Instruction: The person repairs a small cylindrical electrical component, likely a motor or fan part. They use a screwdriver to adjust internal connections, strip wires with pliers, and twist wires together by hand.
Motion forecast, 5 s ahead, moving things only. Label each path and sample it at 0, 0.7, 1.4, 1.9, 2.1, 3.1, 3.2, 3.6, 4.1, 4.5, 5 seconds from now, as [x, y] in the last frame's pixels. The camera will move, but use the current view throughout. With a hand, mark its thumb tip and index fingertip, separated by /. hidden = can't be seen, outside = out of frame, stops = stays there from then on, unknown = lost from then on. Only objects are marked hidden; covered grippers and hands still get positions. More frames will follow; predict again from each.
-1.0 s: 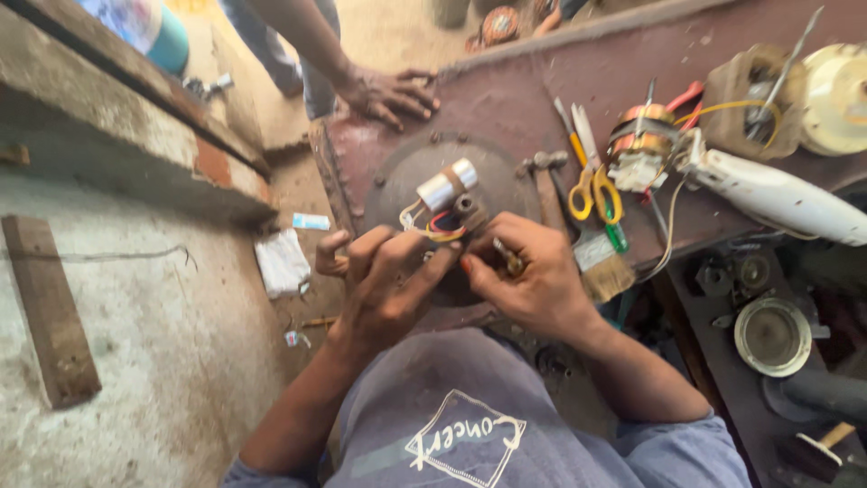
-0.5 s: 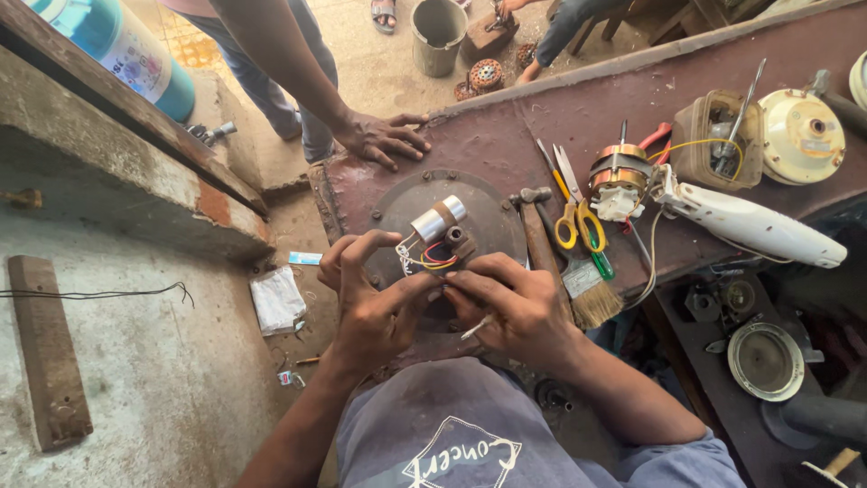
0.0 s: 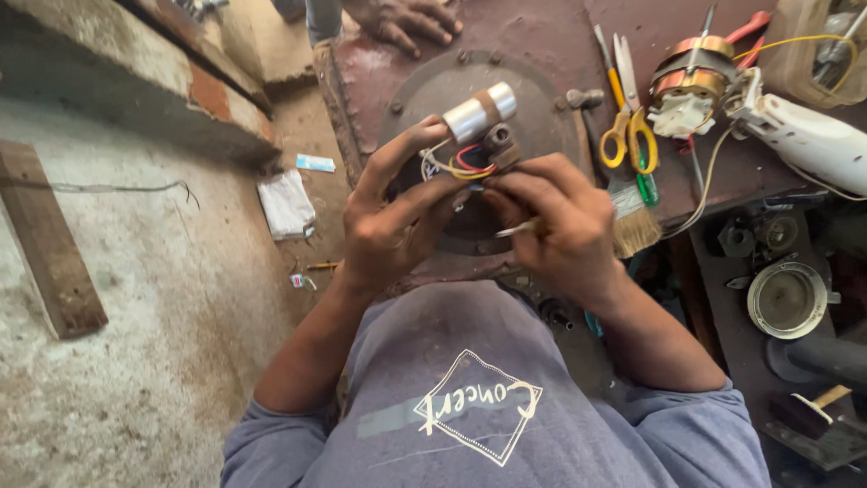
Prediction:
yellow-handled screwdriver: [531, 226] [578, 212] [566, 204] [540, 212] [549, 215] [550, 214] [551, 213] [547, 209] stops
fan motor with capacitor and wires: [469, 165] [463, 164] [461, 160] [464, 153] [467, 152] [468, 158] [469, 158] [467, 158] [463, 154] stops
left hand: [462, 193]/[463, 174] [463, 181]/[451, 173] [466, 181]/[455, 169] [469, 172]/[458, 163] [471, 173]/[460, 164] [479, 176]/[468, 166] [480, 178]/[469, 166] [477, 177]/[467, 163] [472, 172]/[466, 159] stops
right hand: [491, 195]/[497, 177] [513, 175]/[525, 166] [561, 217]/[584, 187] [528, 220]/[546, 198] [534, 220]/[553, 198] [541, 220]/[560, 200] [540, 222]/[563, 204] [536, 218]/[557, 204] [536, 223]/[561, 198] [535, 218]/[564, 195] [541, 216]/[560, 199]

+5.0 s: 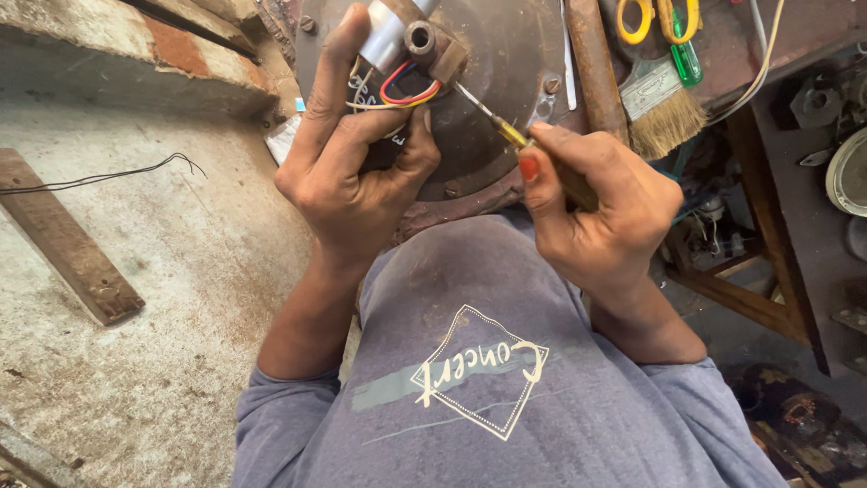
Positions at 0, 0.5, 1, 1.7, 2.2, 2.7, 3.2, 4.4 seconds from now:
left hand: [422, 108]/[406, 100] [426, 106]/[405, 99] [430, 112]/[409, 105] [425, 111]/[406, 102] [428, 112]/[404, 108] [426, 115]/[403, 111] [423, 119]/[401, 117] [426, 102]/[405, 94]
right hand: [521, 157]/[544, 128] [520, 155]/[544, 128] [526, 160]/[549, 129] [516, 163]/[546, 130] [514, 172]/[546, 131] [517, 166]/[541, 134] [517, 176]/[543, 141] [510, 166]/[538, 127]

